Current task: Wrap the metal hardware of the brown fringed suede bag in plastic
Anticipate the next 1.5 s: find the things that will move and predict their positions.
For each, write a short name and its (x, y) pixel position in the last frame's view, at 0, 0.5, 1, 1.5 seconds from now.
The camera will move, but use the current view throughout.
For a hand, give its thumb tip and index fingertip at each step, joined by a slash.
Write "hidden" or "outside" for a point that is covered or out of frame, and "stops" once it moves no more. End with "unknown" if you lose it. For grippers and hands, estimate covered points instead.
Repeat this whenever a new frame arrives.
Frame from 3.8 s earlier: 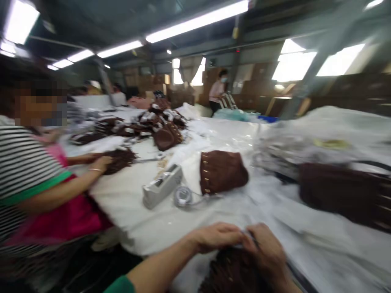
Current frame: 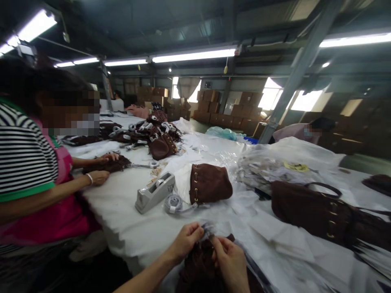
brown fringed suede bag: (205, 269) (202, 261) (200, 255) (206, 261)
small clear plastic piece: (208, 232) (211, 218) (209, 220) (206, 222)
left hand: (205, 227)/(200, 235) (208, 231)/(208, 232) (210, 231)/(209, 238) (212, 229)/(212, 233)

